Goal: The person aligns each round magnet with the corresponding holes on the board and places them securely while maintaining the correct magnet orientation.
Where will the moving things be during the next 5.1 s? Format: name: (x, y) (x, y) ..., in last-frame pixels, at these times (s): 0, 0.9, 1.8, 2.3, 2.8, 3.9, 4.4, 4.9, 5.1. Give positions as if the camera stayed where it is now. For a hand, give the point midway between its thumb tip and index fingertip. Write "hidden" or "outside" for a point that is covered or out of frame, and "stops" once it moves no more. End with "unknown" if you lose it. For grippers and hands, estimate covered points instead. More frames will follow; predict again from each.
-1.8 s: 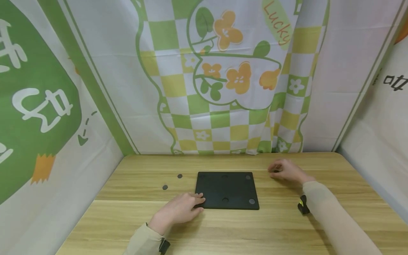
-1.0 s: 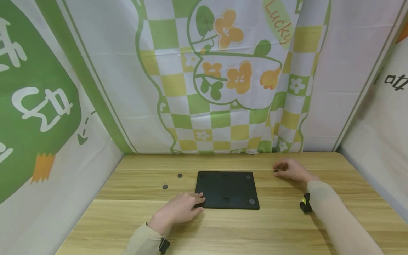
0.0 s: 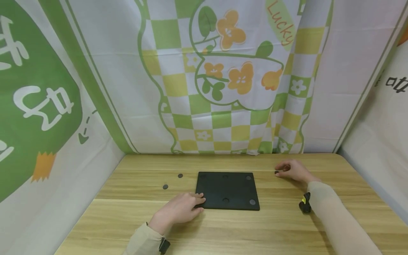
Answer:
small round dark magnet: (277, 172) (277, 172) (277, 172) (277, 172) (277, 172) (276, 171) (272, 171) (266, 170) (263, 170)
right hand: (268, 170) (269, 171) (269, 171) (269, 171) (270, 171) (269, 171) (265, 171) (260, 170) (258, 171)

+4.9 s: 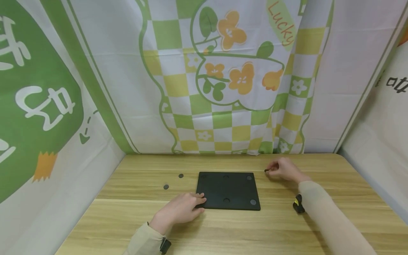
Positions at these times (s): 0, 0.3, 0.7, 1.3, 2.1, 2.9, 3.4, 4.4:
small round dark magnet: (266, 170) (264, 170) (260, 171) (254, 171) (246, 171) (239, 173) (234, 174) (229, 175)
right hand: (260, 170) (258, 171) (254, 171) (249, 170) (240, 170) (232, 173) (228, 173) (222, 174)

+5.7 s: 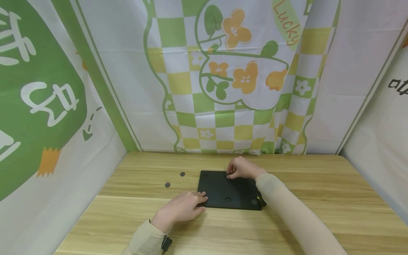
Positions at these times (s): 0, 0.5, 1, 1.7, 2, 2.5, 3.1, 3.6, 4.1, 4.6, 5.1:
right hand: (221, 174) (221, 175) (221, 174) (222, 174) (223, 175) (227, 177) (233, 182) (238, 187) (241, 192) (241, 198) (241, 201)

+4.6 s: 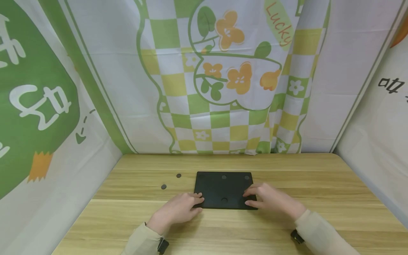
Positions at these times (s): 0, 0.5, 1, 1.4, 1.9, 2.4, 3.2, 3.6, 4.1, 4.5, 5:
left hand: (198, 202) (198, 202) (198, 202) (198, 202) (198, 202) (198, 203) (190, 200) (185, 199) (179, 198) (175, 198) (173, 198)

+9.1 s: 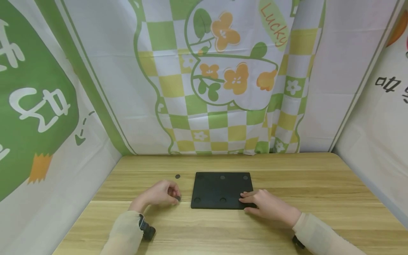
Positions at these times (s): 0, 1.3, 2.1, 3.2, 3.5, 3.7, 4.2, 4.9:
small round dark magnet: (178, 199) (191, 195) (201, 195) (214, 195) (218, 197) (220, 197) (223, 197) (224, 199)
left hand: (173, 198) (186, 195) (196, 194) (208, 194) (212, 195) (214, 195) (218, 196) (218, 197)

